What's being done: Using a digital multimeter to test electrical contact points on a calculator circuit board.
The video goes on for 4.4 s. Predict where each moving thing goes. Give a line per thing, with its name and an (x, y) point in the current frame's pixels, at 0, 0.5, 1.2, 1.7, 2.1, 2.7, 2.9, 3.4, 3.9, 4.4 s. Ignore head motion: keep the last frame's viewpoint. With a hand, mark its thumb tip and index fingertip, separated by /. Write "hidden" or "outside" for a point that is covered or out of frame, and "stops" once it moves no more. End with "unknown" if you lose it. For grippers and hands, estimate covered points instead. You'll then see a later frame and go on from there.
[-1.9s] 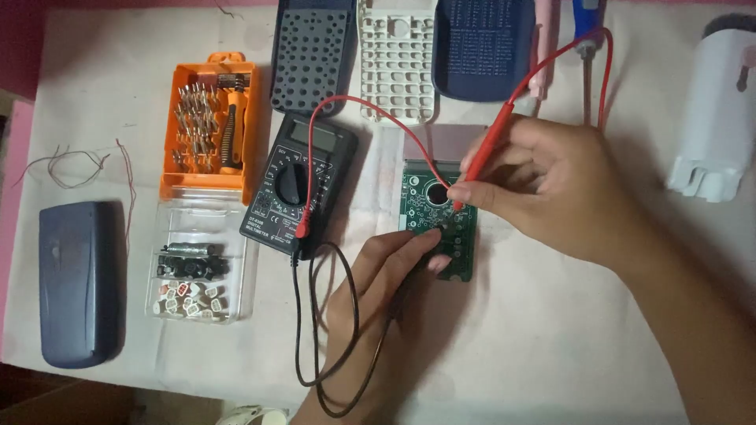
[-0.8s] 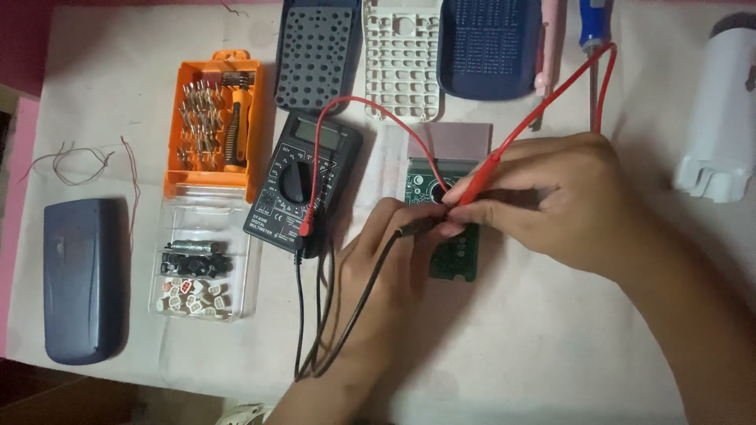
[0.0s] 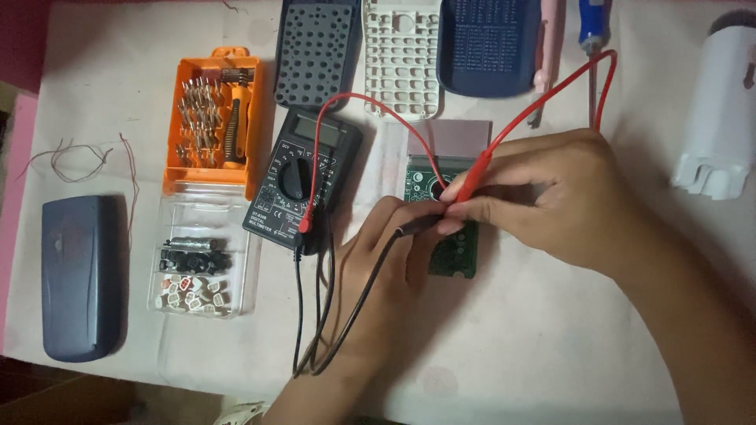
red multimeter probe: (474, 178) (505, 160) (512, 161) (508, 160) (523, 148) (529, 147) (526, 148) (525, 151) stops
black multimeter probe: (422, 223) (389, 213) (410, 265) (406, 282) (428, 319) (441, 318) (438, 316) (437, 311) stops
left hand: (439, 221)/(439, 211) (423, 215)/(432, 212) (410, 278)/(429, 237) (436, 274)/(433, 233) (452, 295)/(454, 259) (462, 274)/(464, 246) (446, 276)/(460, 244) (456, 275)/(459, 243) (448, 280)/(459, 244) (460, 267)/(459, 243)
right hand: (449, 207)/(458, 200) (461, 204)/(473, 197) (467, 200)/(473, 197) (465, 201)/(476, 201) (488, 180)/(488, 174) (495, 167)/(498, 181) (496, 167)/(496, 179) (490, 173)/(494, 181) (492, 168)/(499, 184) (489, 174)/(493, 186)

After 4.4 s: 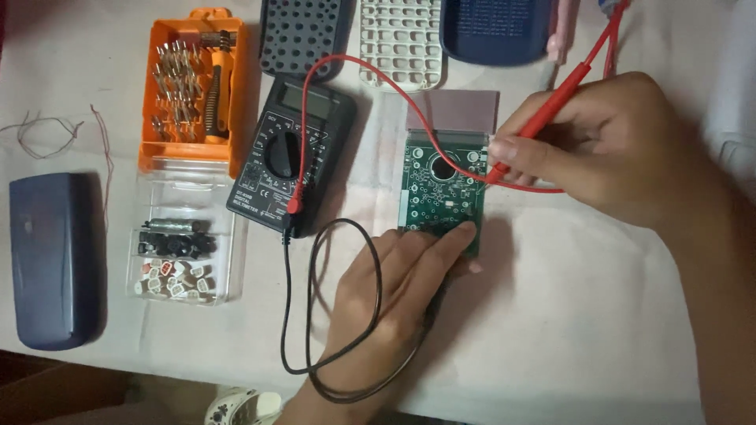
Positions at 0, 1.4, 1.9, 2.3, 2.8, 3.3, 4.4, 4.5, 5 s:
red multimeter probe: (537, 123) (537, 121) (535, 125) (537, 128) (538, 126) (549, 132) (519, 174) stops
black multimeter probe: (439, 295) (480, 287) (481, 288) (480, 289) (480, 288) (467, 337) (453, 323) stops
left hand: (468, 251)/(469, 223) (480, 256)/(488, 240) (467, 254)/(488, 238) (479, 254)/(487, 238) (480, 251)/(488, 241) (493, 307)/(483, 282) (474, 303)/(467, 275) (473, 301)/(467, 271) (470, 294)/(466, 276)
right hand: (500, 148)/(504, 162) (497, 151)/(500, 154) (497, 152)/(500, 155) (498, 157)/(504, 156) (497, 156)/(503, 161) (507, 160)/(506, 167) (478, 211)/(476, 215) (478, 212)/(476, 213) (471, 218)/(480, 221)

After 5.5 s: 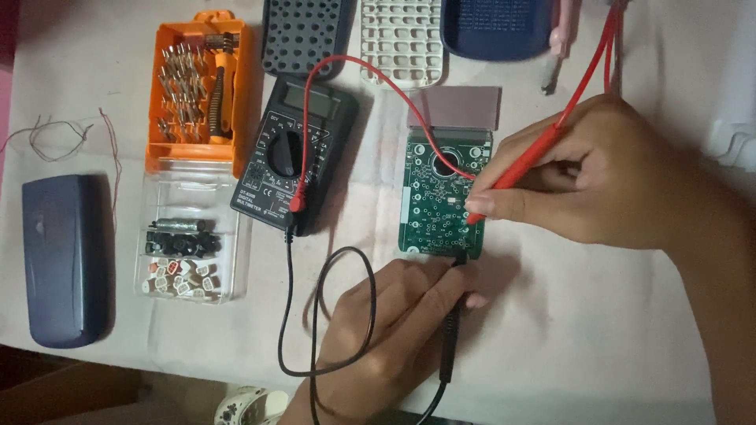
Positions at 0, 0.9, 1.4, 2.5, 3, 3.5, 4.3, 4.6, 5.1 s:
red multimeter probe: (515, 171) (502, 167) (493, 173) (491, 175) (486, 174) (519, 138) (312, 115) (279, 126) (295, 137)
black multimeter probe: (452, 319) (447, 314) (458, 317) (457, 317) (464, 317) (388, 339) (272, 373) (287, 299) (291, 288)
left hand: (475, 298)/(472, 270) (464, 280)/(476, 259) (478, 299)/(469, 258) (491, 284)/(474, 275) (485, 282)/(471, 268) (436, 322)/(416, 339) (280, 338)/(269, 389) (285, 292)/(266, 252) (282, 271)/(283, 252)
right hand: (473, 210)/(482, 213) (460, 208)/(472, 205) (455, 219)/(467, 216) (455, 221)/(466, 221) (455, 220)/(465, 217) (485, 179)/(476, 172) (304, 125)/(285, 138) (257, 156)/(252, 147) (291, 141)/(267, 144)

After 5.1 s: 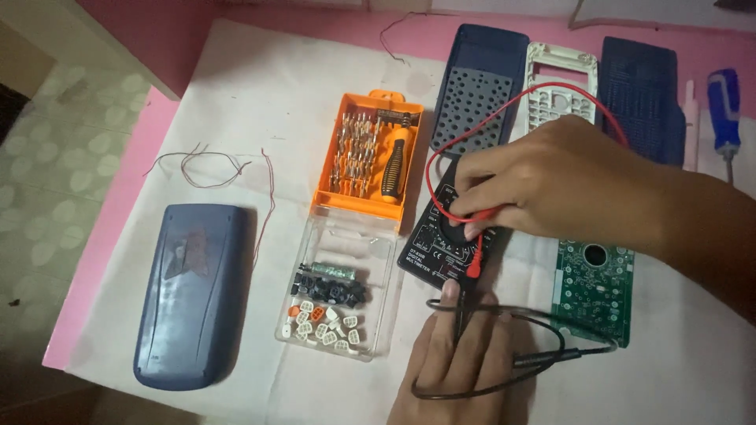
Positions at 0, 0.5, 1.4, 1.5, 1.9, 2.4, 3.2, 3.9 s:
red multimeter probe: (490, 213) (502, 212) (684, 238) (689, 238) (661, 248) (652, 255) (645, 259) (663, 267)
black multimeter probe: (537, 358) (545, 362) (599, 377) (604, 379) (628, 386) (644, 378) (630, 388) (623, 389)
left hand: (528, 340)/(515, 321) (530, 351)/(510, 327) outside/(534, 386) unknown
right hand: (481, 215)/(460, 214) (479, 236)/(465, 206) (683, 202)/(685, 223) (651, 244)/(679, 227) (639, 250)/(630, 273) (631, 261)/(626, 279) (626, 266)/(617, 280) (639, 278)/(637, 288)

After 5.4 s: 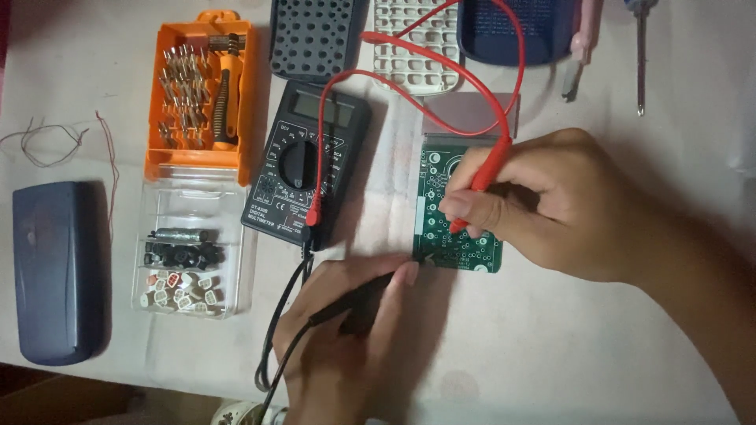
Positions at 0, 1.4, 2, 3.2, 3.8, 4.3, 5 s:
black multimeter probe: (358, 295) (457, 346) (457, 346) (456, 346) (442, 340) (458, 349) (455, 347)
left hand: (405, 273)/(409, 269) (445, 330)/(455, 294) (454, 330)/(455, 295) (465, 322)/(455, 299) (449, 304)/(455, 292) (458, 369)/(454, 296) (443, 340)/(454, 296)

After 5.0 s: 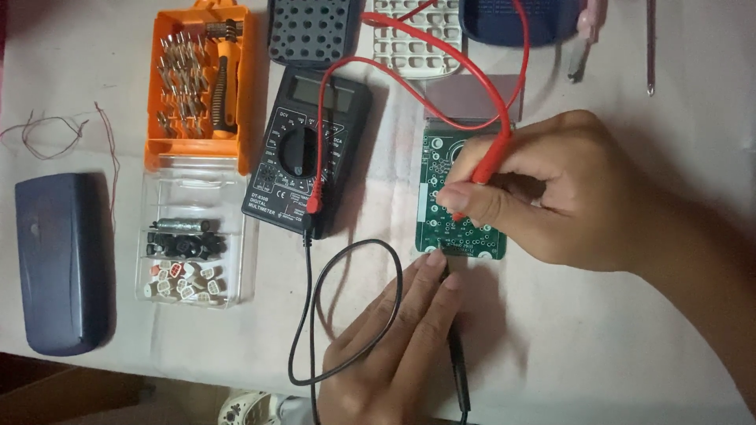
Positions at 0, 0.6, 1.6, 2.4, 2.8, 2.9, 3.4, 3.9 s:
red multimeter probe: (484, 171) (486, 169) (329, 93) (248, 111) (258, 117) (256, 119) (271, 115) (263, 153)
black multimeter probe: (455, 333) (445, 335) hidden (221, 307) (238, 289) (237, 289) (232, 288) (241, 278)
black multimeter with rotary dial: (304, 151) (304, 151) (304, 151) (311, 161) stops
left hand: (442, 326)/(454, 282) (445, 333)/(446, 281) outside (245, 285)/(219, 293) (237, 283)/(229, 292) (228, 283)/(232, 289) (229, 289)/(231, 297) (256, 266)/(236, 289)
right hand: (443, 196)/(463, 217) (449, 190)/(462, 210) (301, 105)/(307, 139) (264, 182)/(270, 151) (266, 170)/(276, 139) (269, 170)/(277, 141) (286, 169)/(293, 140) (259, 166)/(259, 161)

